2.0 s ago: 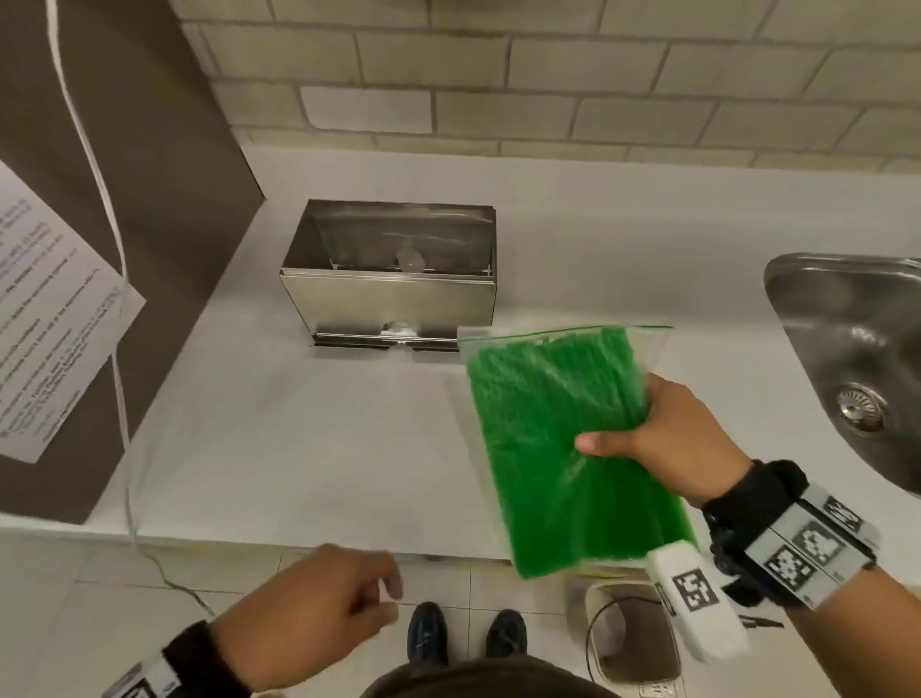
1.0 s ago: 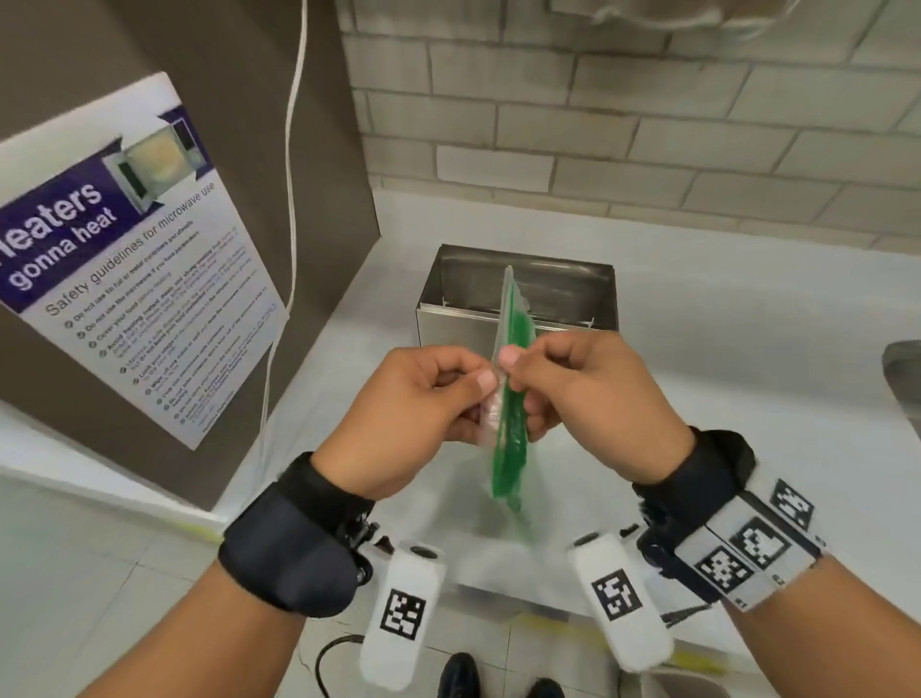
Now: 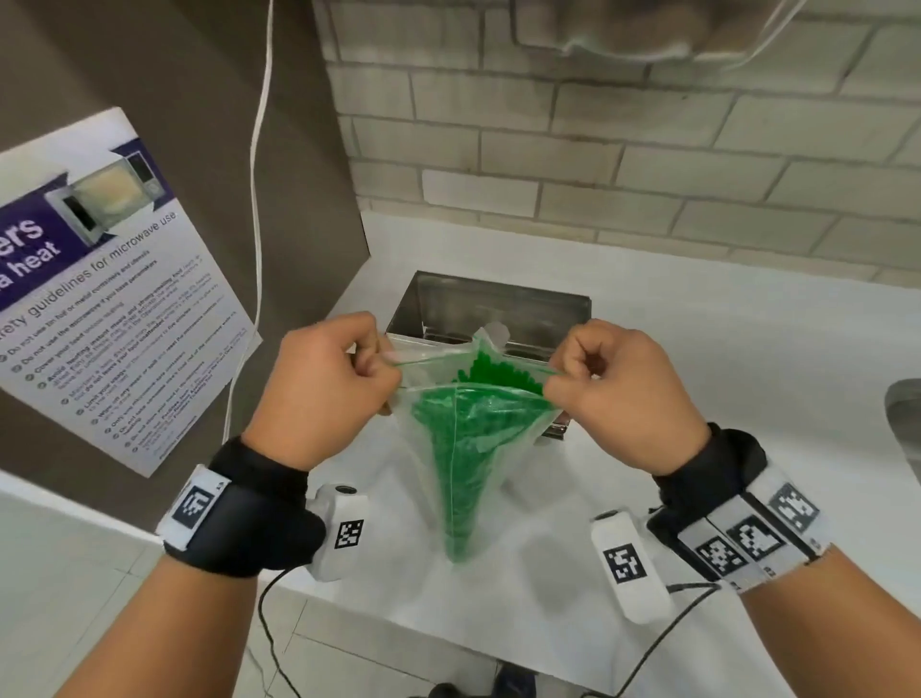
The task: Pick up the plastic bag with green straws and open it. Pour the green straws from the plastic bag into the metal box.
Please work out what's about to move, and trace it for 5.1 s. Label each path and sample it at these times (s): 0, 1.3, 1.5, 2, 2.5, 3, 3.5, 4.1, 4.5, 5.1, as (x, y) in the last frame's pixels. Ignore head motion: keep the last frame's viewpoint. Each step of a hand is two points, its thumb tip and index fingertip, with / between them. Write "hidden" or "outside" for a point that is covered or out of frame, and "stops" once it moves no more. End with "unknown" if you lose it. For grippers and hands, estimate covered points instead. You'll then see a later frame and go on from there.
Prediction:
clear plastic zip bag: (468, 429) (432, 400) (437, 388) (418, 413) (428, 423) (447, 394) (475, 294) (558, 303) (594, 282) (539, 275)
bunch of green straws: (471, 432) (425, 387) (430, 374) (418, 400) (433, 410) (449, 374) (468, 289) (519, 295) (571, 265) (525, 275)
left hand: (376, 370)/(358, 375) (443, 423)/(400, 323) (436, 391)/(395, 310) (427, 358)/(394, 319) (431, 354)/(409, 322) (440, 304)/(422, 287) (445, 286)/(433, 253) (549, 366)/(554, 356) (530, 393)/(510, 308) (432, 365)/(400, 260)
right hand: (554, 391)/(582, 388) (482, 301)/(479, 307) (511, 298)/(497, 281) (426, 372)/(429, 336) (439, 363)/(464, 360) (430, 400)/(483, 271) (560, 333)/(575, 271) (577, 309)/(571, 296) (632, 291)/(612, 284) (568, 262)/(585, 225)

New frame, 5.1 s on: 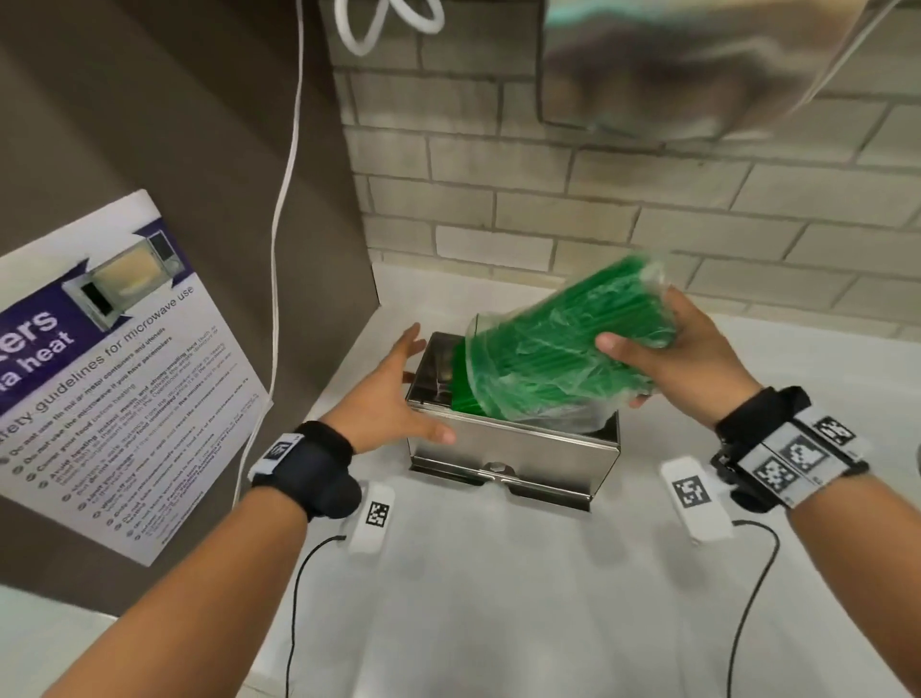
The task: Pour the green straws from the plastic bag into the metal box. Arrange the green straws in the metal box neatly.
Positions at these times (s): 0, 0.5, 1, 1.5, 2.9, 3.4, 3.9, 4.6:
clear plastic zip bag: (568, 348) (602, 336) (730, 317) (617, 288) (668, 272) (727, 275) (862, 381) (690, 445)
bunch of green straws: (554, 348) (559, 351) (622, 353) (547, 345) (525, 374) (535, 368) (555, 370) (555, 370)
left hand: (455, 438)/(419, 325) (455, 431)/(437, 341) (457, 430)/(438, 341) (455, 432)/(435, 345) (514, 422)/(490, 307) (493, 385)/(496, 296) (515, 400)/(503, 310) (513, 398)/(492, 307)
right hand: (601, 338)/(616, 299) (636, 322)/(644, 297) (786, 286)/(784, 271) (659, 270)/(676, 250) (687, 267)/(728, 226) (769, 262)/(797, 229) outside (517, 506)/(535, 505)

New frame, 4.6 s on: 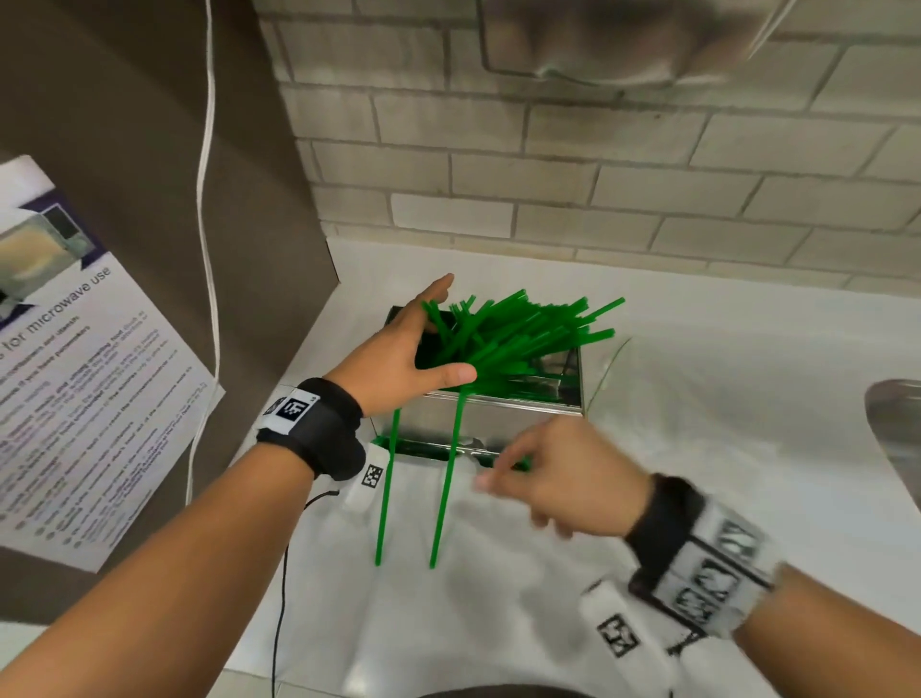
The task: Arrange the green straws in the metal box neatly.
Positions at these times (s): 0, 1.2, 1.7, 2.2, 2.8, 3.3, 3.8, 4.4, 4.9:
bunch of green straws: (515, 338) (526, 349) (488, 349) (503, 363) (484, 355) (496, 352) (511, 352) (520, 355) (550, 353)
left hand: (473, 370)/(448, 276) (489, 409)/(477, 327) (508, 399)/(523, 369) (503, 384)/(503, 368) (409, 291)/(416, 301) (327, 54)/(344, 92) (457, 367)/(444, 352) (458, 362)/(477, 348) (514, 384)/(530, 357)
right hand: (480, 479)/(499, 476) (558, 123)/(534, 194) (462, 275)/(436, 265) (503, 338)/(505, 355) (500, 334)/(490, 307) (561, 307)/(558, 303) (568, 413)/(557, 385) (582, 371)/(575, 363) (713, 230)/(721, 201)

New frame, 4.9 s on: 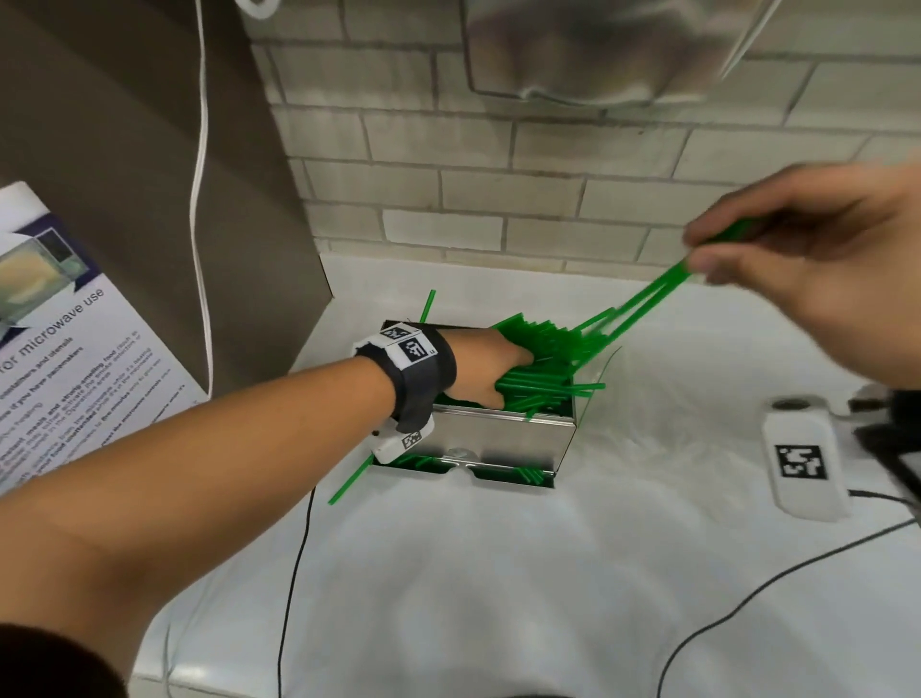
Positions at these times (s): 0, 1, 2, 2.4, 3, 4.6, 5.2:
bunch of green straws: (540, 364) (468, 366) (488, 370) (514, 366) (533, 368) (505, 373) (513, 371)
left hand: (506, 395)/(522, 368) (395, 351)/(383, 317) (404, 342)/(410, 324) (436, 361)/(431, 362) (494, 396)/(494, 393) (438, 393)/(436, 397) (468, 440)/(457, 385)
right hand: (689, 244)/(696, 217) (516, 399)/(515, 389) (525, 324)/(522, 325) (601, 314)/(593, 304) (794, 100)/(784, 94) (557, 416)/(555, 393) (734, 214)/(756, 209)

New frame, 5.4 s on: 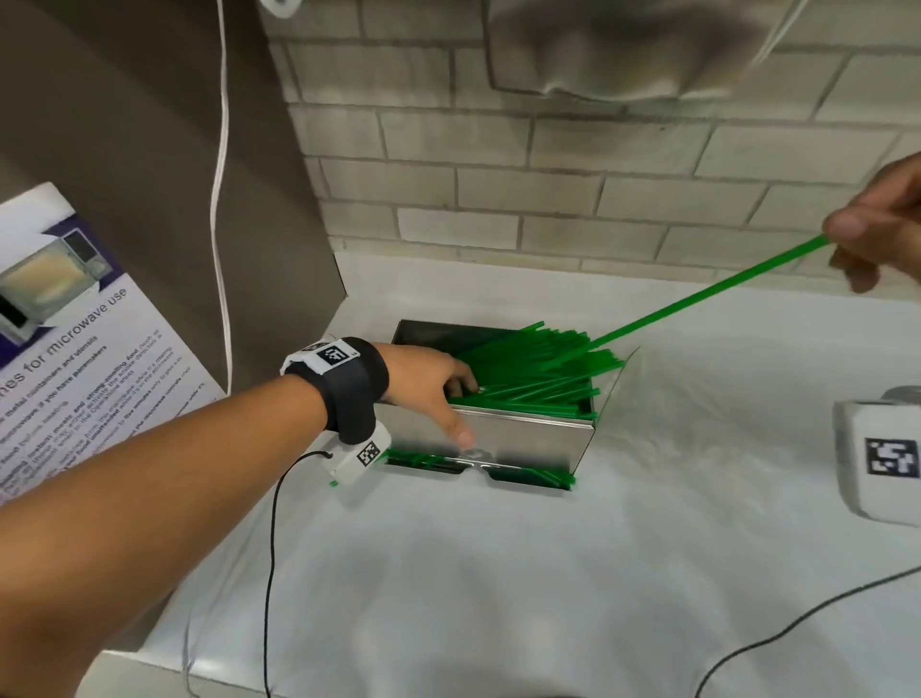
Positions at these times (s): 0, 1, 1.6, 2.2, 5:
bunch of green straws: (532, 370) (537, 373) (535, 369) (495, 323) (325, 200)
left hand: (470, 443)/(473, 392) (516, 426)/(493, 378) (518, 429)/(496, 412) (498, 360)/(488, 363) (376, 197)/(371, 209)
right hand: (831, 191)/(830, 224) (601, 374)/(599, 360) (592, 381)/(595, 367) (580, 354)/(592, 334) (502, 414)/(497, 419)

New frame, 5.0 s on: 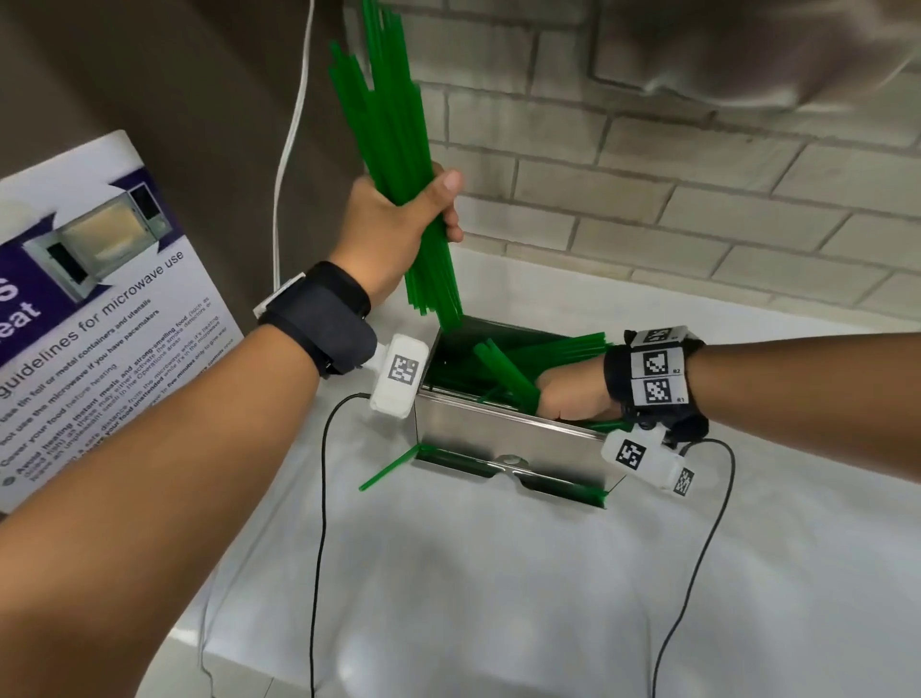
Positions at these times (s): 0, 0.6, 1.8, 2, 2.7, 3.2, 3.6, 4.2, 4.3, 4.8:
bunch of green straws: (400, 180) (514, 231) (543, 212) (488, 178) (419, 178) (467, 202) (477, 207) (485, 226) (496, 234) (512, 287)
left hand: (455, 182)/(447, 195) (545, 276)/(532, 279) (586, 279)/(579, 254) (545, 213)/(532, 196) (475, 200)/(454, 196) (512, 226)/(500, 219) (519, 246)/(504, 236) (524, 271)/(513, 260) (539, 279)/(532, 270) (520, 245)/(486, 222)
right hand: (547, 423)/(544, 428) (554, 394)/(572, 406) (646, 268)/(633, 266) (627, 250)/(625, 258) (540, 410)/(522, 391) (519, 396)/(520, 401) (521, 403)/(490, 405) (533, 389)/(512, 364) (534, 363)/(513, 319) (521, 356)/(530, 356)

